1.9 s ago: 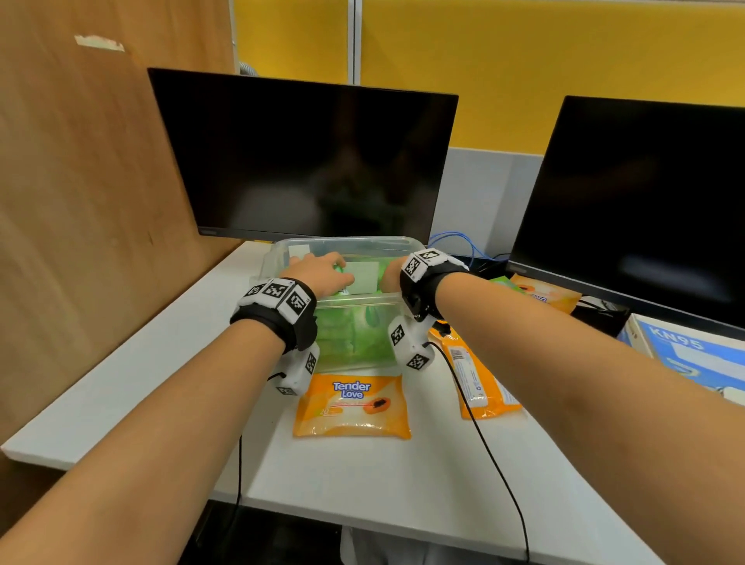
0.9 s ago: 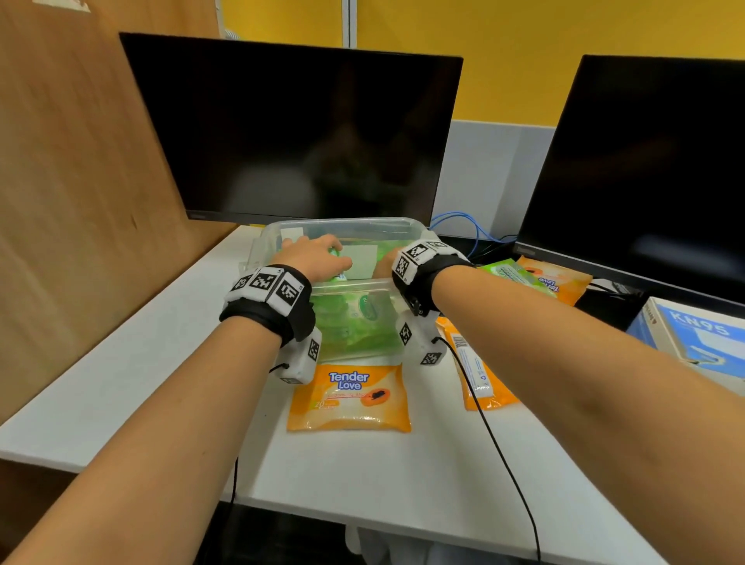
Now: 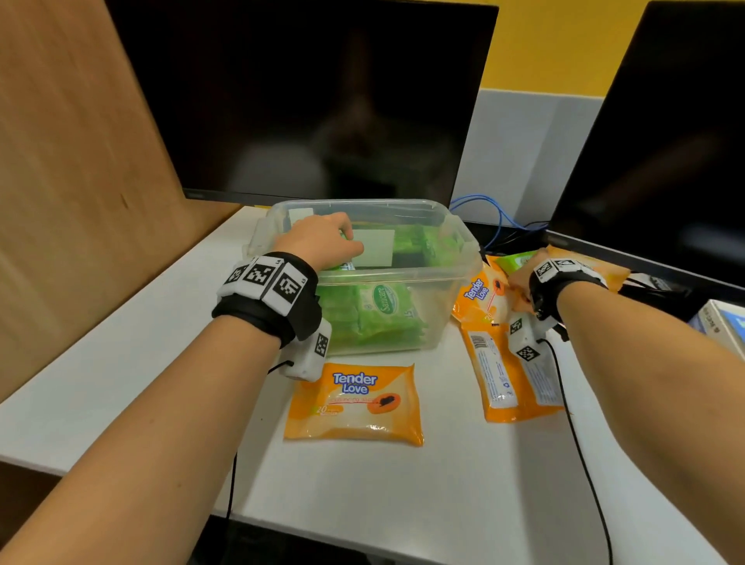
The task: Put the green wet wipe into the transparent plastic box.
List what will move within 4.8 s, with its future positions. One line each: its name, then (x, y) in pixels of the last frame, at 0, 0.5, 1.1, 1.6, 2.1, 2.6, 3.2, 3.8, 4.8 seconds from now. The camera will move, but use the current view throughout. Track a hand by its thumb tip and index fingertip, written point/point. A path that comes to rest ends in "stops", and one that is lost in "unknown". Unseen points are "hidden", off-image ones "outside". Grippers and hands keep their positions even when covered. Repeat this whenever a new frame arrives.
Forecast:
green wet wipe pack: (518, 262) (509, 243) (377, 248) (365, 283) (358, 295) (358, 295) (358, 295) (358, 295) hidden
green wet wipe pack: (424, 243) (424, 243) (424, 243) (424, 243) (424, 243) (424, 243) (476, 232) (356, 244) (364, 281)
left hand: (354, 248)/(349, 240) (356, 250)/(353, 241) (355, 253)/(353, 237) (346, 260)/(342, 242) (328, 255)/(322, 240) (324, 250)/(322, 239) (325, 240)/(324, 236) (334, 222)/(333, 216) (342, 261)/(345, 248)
right hand: (506, 290)/(533, 260) (487, 213)/(489, 227) (374, 250)/(391, 247) (374, 281)/(385, 281) (435, 165)/(425, 178) (440, 249)/(443, 232) (474, 213)/(485, 205) (365, 240)/(375, 242) (451, 240)/(442, 243)

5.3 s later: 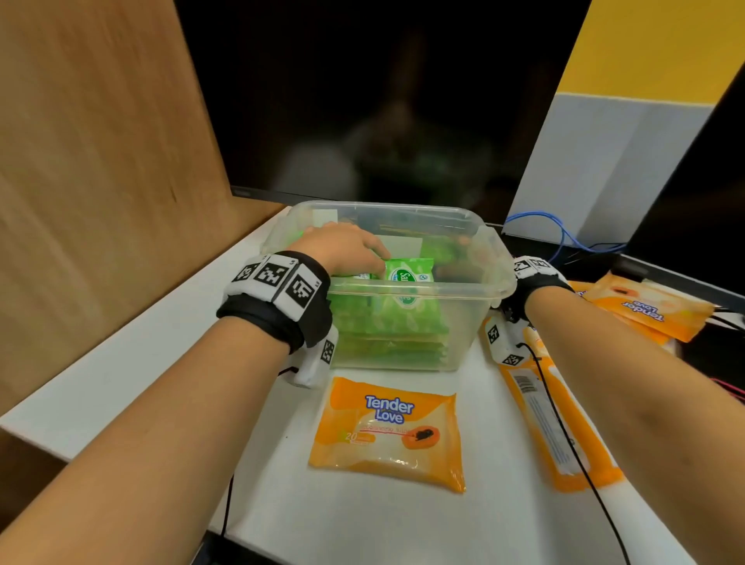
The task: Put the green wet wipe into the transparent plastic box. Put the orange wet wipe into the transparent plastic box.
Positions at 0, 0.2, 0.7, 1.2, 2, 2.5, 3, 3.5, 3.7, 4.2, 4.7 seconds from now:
green wet wipe pack: (445, 253) (445, 253) (454, 263) (529, 258) (389, 263) (384, 262) (325, 243) stops
orange wet wipe pack: (536, 341) (536, 341) (536, 341) (536, 341) (536, 341) (536, 341) (536, 341) (536, 341) (536, 341) (616, 335) (707, 228)
left hand: (383, 269)/(391, 256) (382, 267)/(390, 256) (382, 267)/(389, 259) (392, 271)/(391, 274) (396, 263)/(383, 259) (402, 268)/(381, 253) (446, 251)/(451, 246) (559, 403)/(542, 367) (566, 387)/(532, 342) (566, 342)/(532, 322) (617, 219)/(595, 208)

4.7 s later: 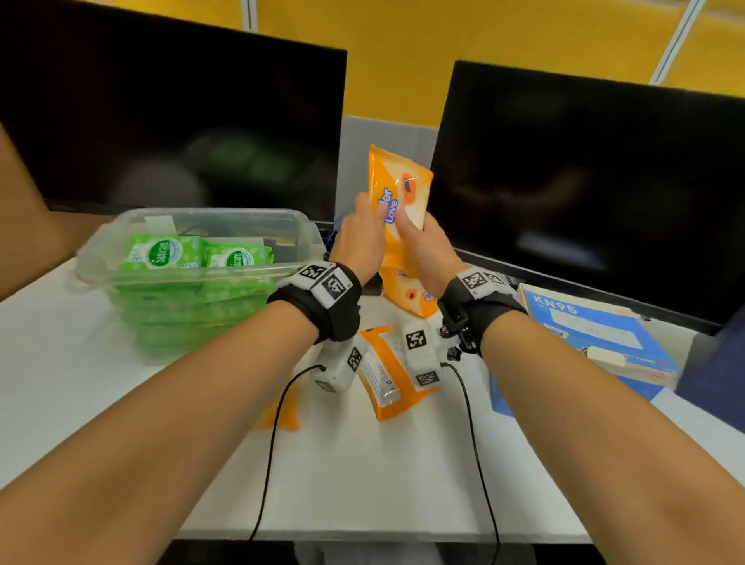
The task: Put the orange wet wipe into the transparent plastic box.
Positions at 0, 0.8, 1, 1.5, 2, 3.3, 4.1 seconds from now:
orange wet wipe pack: (397, 204) (231, 248) (235, 249) (246, 255) (236, 248) stops
orange wet wipe pack: (279, 411) (279, 411) (279, 411) (279, 411) (279, 411) (381, 335) (282, 190)
orange wet wipe pack: (393, 373) (393, 373) (393, 373) (393, 373) (393, 373) (387, 338) (294, 196)
left hand: (379, 206)/(369, 200) (221, 252)/(224, 233) (221, 257)/(224, 242) (217, 249)/(222, 262) (274, 387)/(285, 349) (375, 329)/(370, 295) (264, 166)/(276, 181)
right hand: (391, 206)/(387, 208) (224, 252)/(259, 242) (226, 256)/(249, 239) (232, 257)/(235, 263) (348, 312)/(358, 314) (362, 354)/(373, 308) (300, 187)/(324, 173)

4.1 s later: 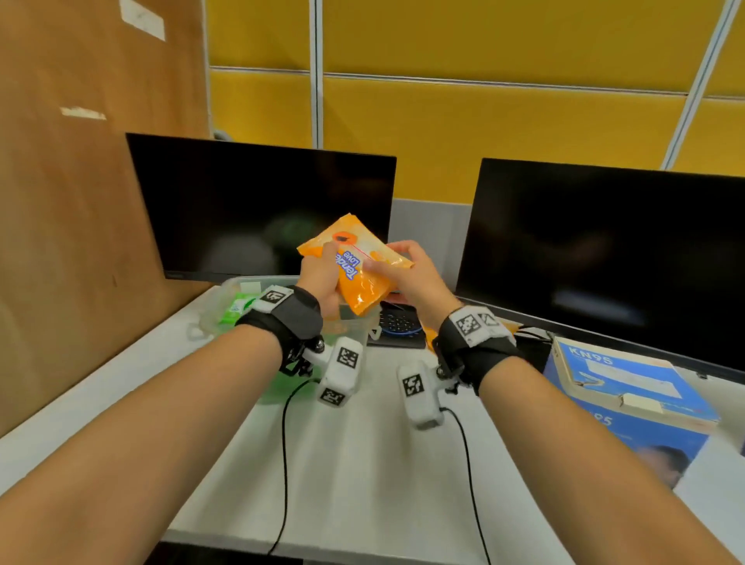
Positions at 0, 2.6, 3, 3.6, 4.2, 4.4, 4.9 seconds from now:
orange wet wipe pack: (353, 262) hidden (343, 358) stops
orange wet wipe pack: (359, 266) hidden (346, 360) (351, 361) stops
left hand: (338, 245)/(344, 254) (333, 317)/(330, 321) (340, 316)/(335, 314) (349, 321)/(343, 325) (337, 316)/(338, 316) (428, 280)/(431, 280) (442, 335)/(440, 342)

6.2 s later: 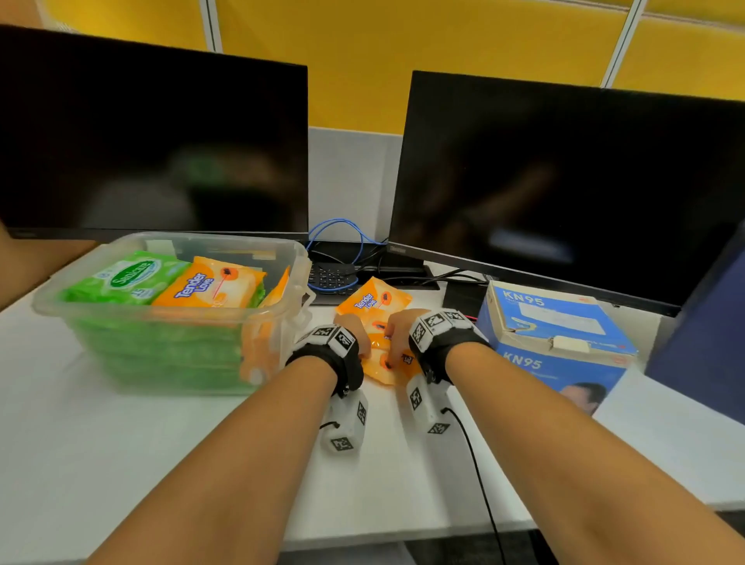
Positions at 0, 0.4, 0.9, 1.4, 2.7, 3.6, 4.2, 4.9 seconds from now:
transparent plastic box: (180, 312) (180, 312) (180, 312) (180, 312) (180, 312) (226, 317) (312, 330) (308, 327)
orange wet wipe packs: (376, 320) (381, 319) (377, 297) (374, 305) (391, 336) (263, 154) (315, 258) (338, 278)
left hand: (362, 350)/(355, 347) (345, 308)/(342, 302) (341, 289)/(318, 295) (363, 314)/(334, 302) (378, 328)/(370, 324) (197, 255)/(142, 245) (283, 251)/(285, 220) (299, 283)/(313, 270)
right hand: (380, 365)/(391, 348) (420, 302)/(418, 303) (405, 290)/(409, 287) (376, 304)/(392, 301) (421, 323)/(420, 312) (282, 160)/(289, 152) (321, 258)/(319, 239) (320, 281)/(329, 277)

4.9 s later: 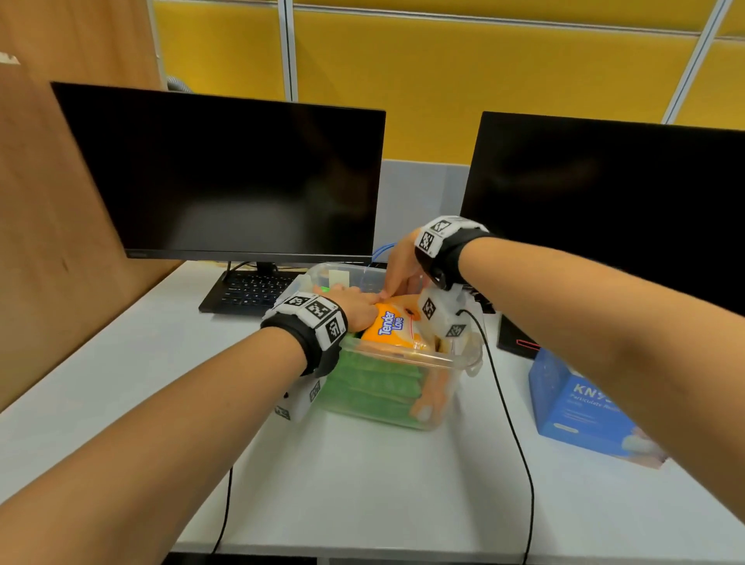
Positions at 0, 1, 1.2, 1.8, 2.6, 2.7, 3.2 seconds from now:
transparent plastic box: (378, 347) (377, 353) (381, 349) (385, 343) (330, 331) (340, 334) (354, 337)
blue KN95 mask box: (588, 408) (588, 408) (628, 403) (553, 392) (533, 387) (500, 382) (487, 381)
left hand: (373, 307)/(382, 294) (435, 361)/(440, 335) (455, 349)/(449, 335) (421, 323)/(412, 317) (413, 331)/(410, 308) (433, 334)/(424, 324) (445, 328)/(435, 319)
right hand: (391, 305)/(398, 301) (506, 294)/(508, 293) (567, 337)/(585, 318) (553, 328)/(577, 345) (546, 362)/(548, 339) (526, 373)/(526, 338) (483, 318)/(492, 310)

